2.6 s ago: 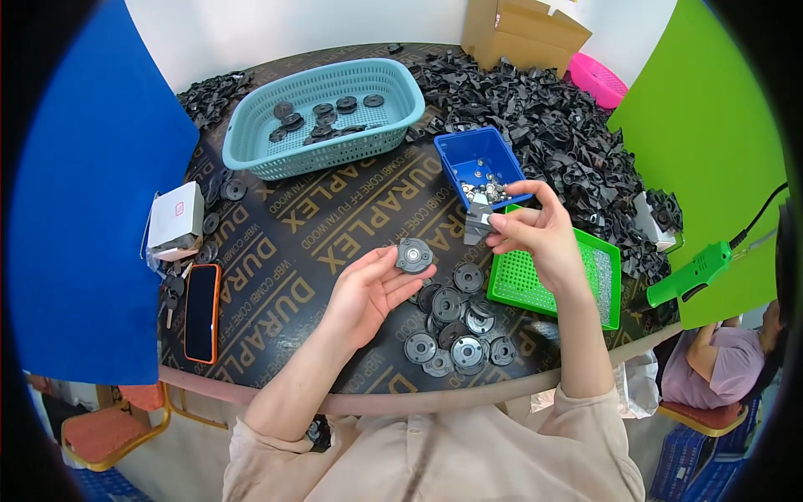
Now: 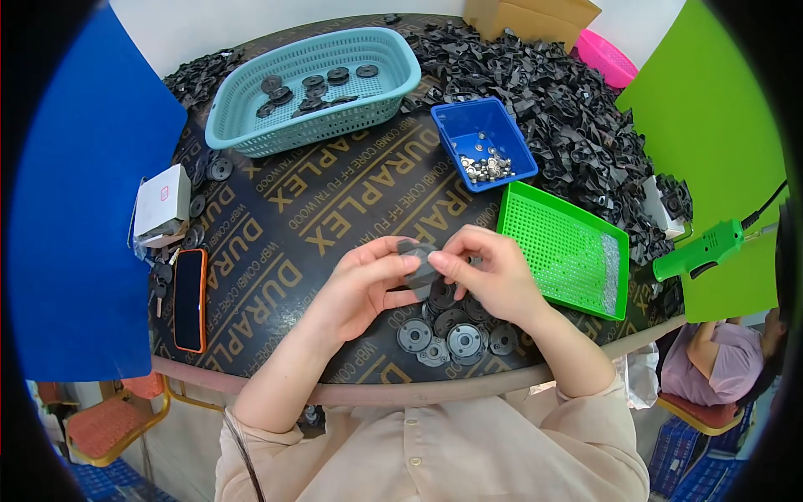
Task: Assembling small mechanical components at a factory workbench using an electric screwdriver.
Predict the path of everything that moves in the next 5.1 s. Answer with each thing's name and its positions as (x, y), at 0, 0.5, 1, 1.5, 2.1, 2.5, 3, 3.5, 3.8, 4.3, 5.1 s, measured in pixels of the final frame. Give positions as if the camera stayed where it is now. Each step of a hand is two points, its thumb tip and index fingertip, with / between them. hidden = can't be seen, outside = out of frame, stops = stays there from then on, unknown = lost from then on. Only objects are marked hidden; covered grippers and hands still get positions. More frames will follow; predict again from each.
round black plastic disc: (412, 250) (319, 205) (318, 214) (318, 212) (444, 265) (458, 253) (474, 241) (463, 262) (458, 253) (461, 259) (458, 266)
angular black plastic bracket: (423, 270) (362, 247) (319, 231) (320, 228) (423, 245) (433, 263) (408, 231) (405, 224) (403, 220) (418, 237) (416, 233)
left hand: (410, 255)/(416, 246) (308, 226)/(318, 206) (406, 278)/(414, 246) (326, 214)/(296, 201) (425, 244)/(441, 242) (420, 253)/(445, 254) (391, 228)/(410, 215) (427, 264)/(464, 228) (395, 221)/(403, 199) (402, 229)/(421, 223) (421, 244)/(431, 247)
right hand: (433, 262)/(439, 265) (470, 171)/(465, 149) (475, 161)/(479, 154) (496, 162)/(498, 151) (441, 288)/(429, 231) (452, 286)/(454, 216) (490, 239)/(462, 218) (479, 241)/(448, 232) (479, 236)/(452, 223) (475, 244)/(457, 229) (464, 257)/(455, 254)

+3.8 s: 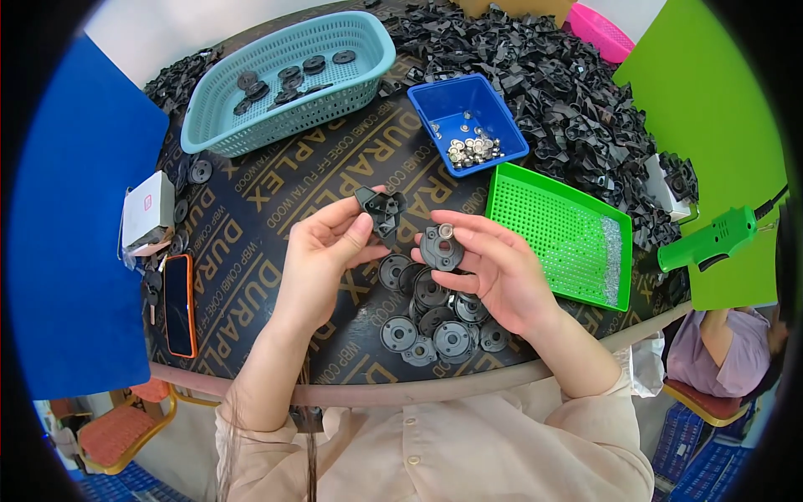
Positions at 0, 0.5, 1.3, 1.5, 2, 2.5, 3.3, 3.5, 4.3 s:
round black plastic disc: (440, 247) (444, 254) (440, 261) (438, 271) (431, 269) (422, 260) (416, 254) (418, 254) (420, 247)
angular black plastic bracket: (380, 213) (397, 231) (395, 226) (413, 238) (405, 260) (395, 263) (411, 280) (447, 248) (478, 216)
left hand: (370, 216)/(380, 191) (378, 224)/(400, 215) (400, 238)/(414, 239) (418, 249)/(431, 257) (414, 246)/(426, 259) (403, 236)/(424, 254) (389, 237)/(414, 246) (389, 236)/(413, 246) (392, 239)/(415, 233)
right hand: (463, 228)/(434, 213) (459, 236)/(439, 220) (447, 251)/(437, 248) (443, 258)/(432, 253) (439, 256)/(434, 222) (431, 294)/(415, 232) (440, 267)/(434, 230) (448, 263)/(444, 232) (497, 217)/(488, 190)

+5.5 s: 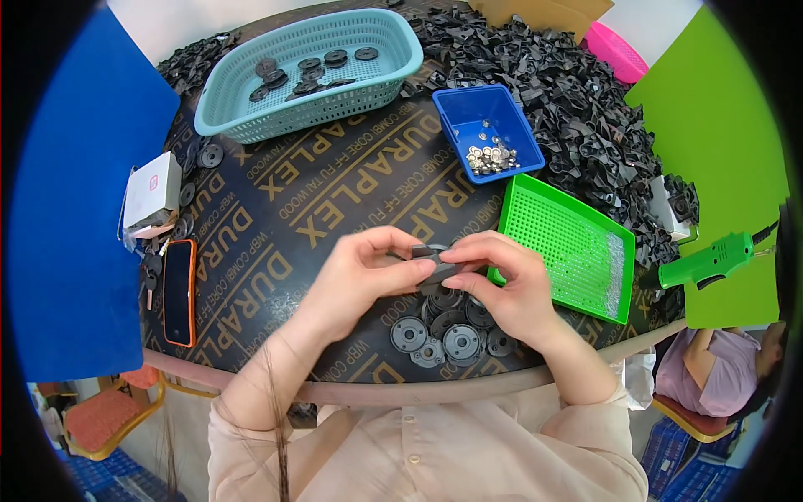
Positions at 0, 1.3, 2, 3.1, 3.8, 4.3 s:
round black plastic disc: (434, 251) (311, 198) stops
angular black plastic bracket: (433, 266) (308, 216) stops
round black plastic disc: hidden (417, 260) (430, 254) (422, 242) (424, 254) (416, 258)
angular black plastic bracket: hidden hidden hidden hidden (562, 122) (515, 219)
left hand: (420, 258)/(420, 248) (392, 263)/(395, 235) (415, 255)/(432, 239) (403, 247)/(424, 243) (399, 244)/(420, 247) (407, 258)/(415, 254)
right hand: (459, 280)/(451, 245) (491, 155)/(490, 152) (483, 169)/(488, 168) (447, 233)/(456, 199) (575, 135)/(582, 118) (529, 238)/(534, 205)

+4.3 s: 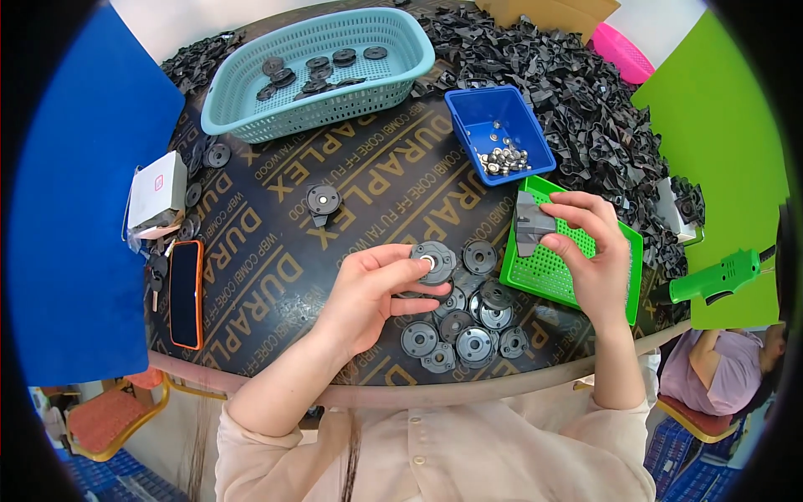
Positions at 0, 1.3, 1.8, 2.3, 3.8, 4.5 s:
round black plastic disc: (432, 262) (438, 277) (306, 251) (299, 240) stops
angular black plastic bracket: (532, 223) (453, 277) (309, 272) hidden (297, 262) (297, 262)
round black plastic disc: hidden hidden (411, 281) (411, 281) (452, 253) (451, 266)
small silver metal insert: (427, 262) hidden (305, 251) (298, 240) stops
left hand: (422, 262)/(430, 257) (421, 250)/(454, 266) (298, 280)/(314, 254) (348, 289)/(362, 253) (426, 241)/(454, 249) (449, 269)/(459, 265)
right hand: (544, 242)/(549, 209) (478, 286)/(471, 261) (498, 160)/(492, 133) (491, 154)/(490, 151) (492, 213)/(489, 196) (604, 150)/(605, 134)

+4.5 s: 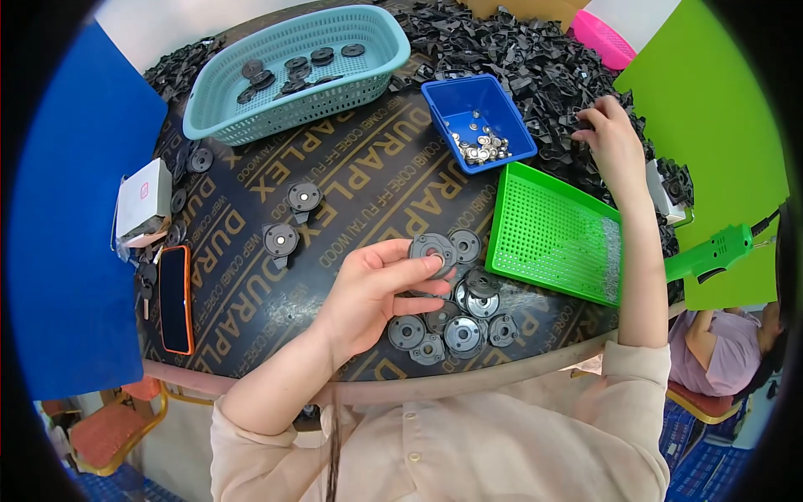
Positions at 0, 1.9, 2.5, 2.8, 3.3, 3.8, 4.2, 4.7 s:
round black plastic disc: (432, 255) (333, 229) stops
angular black plastic bracket: (582, 125) (319, 215) stops
round black plastic disc: (393, 255) (393, 255) (411, 242) (427, 256) (415, 268) (429, 245) (437, 251) (437, 249)
small silver metal insert: (434, 257) (334, 229) stops
left hand: (430, 258)/(440, 253) (362, 278)/(378, 242) (403, 246)/(422, 218) (429, 257)/(426, 224) (417, 242)/(424, 222) (420, 250)/(426, 228) (412, 247)/(427, 240) (408, 244)/(423, 237)
right hand: (585, 133)/(585, 117) (468, 140)/(464, 131) (497, 134)/(494, 122) (504, 137)/(492, 127) (498, 139)/(492, 133) (505, 136)/(496, 130) (452, 248)/(457, 239) (453, 249)/(455, 230)

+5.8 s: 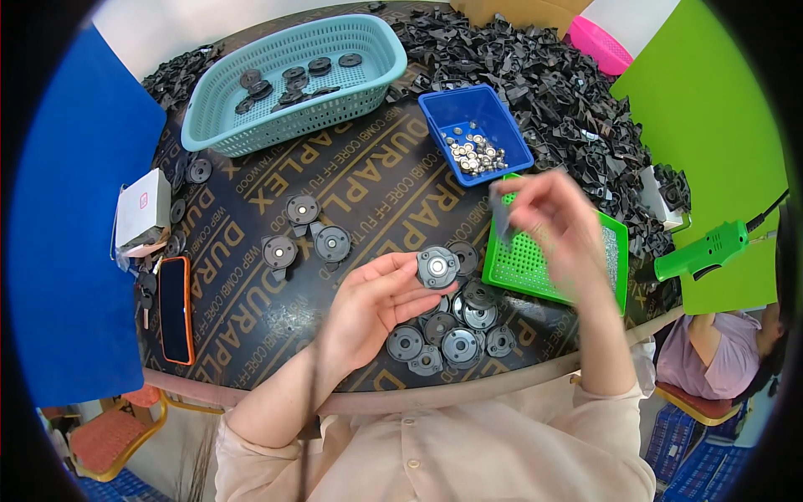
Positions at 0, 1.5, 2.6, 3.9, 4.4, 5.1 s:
round black plastic disc: (437, 267) (370, 195) stops
angular black plastic bracket: (503, 216) hidden (358, 214) stops
round black plastic disc: (425, 299) (425, 299) (436, 239) (447, 271) (442, 289) (445, 278)
small silver metal insert: (437, 266) hidden (366, 195) stops
small silver metal insert: hidden hidden hidden (447, 269) (439, 290) (444, 276)
left hand: (407, 260)/(425, 259) (372, 229)/(380, 208) (411, 253)/(426, 230) (419, 255)/(433, 252) (418, 271)/(430, 271) (420, 258)/(435, 263)
right hand: (508, 212)/(516, 209) (469, 159)/(469, 154) (467, 190)/(476, 188) (455, 268)/(463, 258) (528, 187)/(533, 162) (564, 173)/(563, 152)

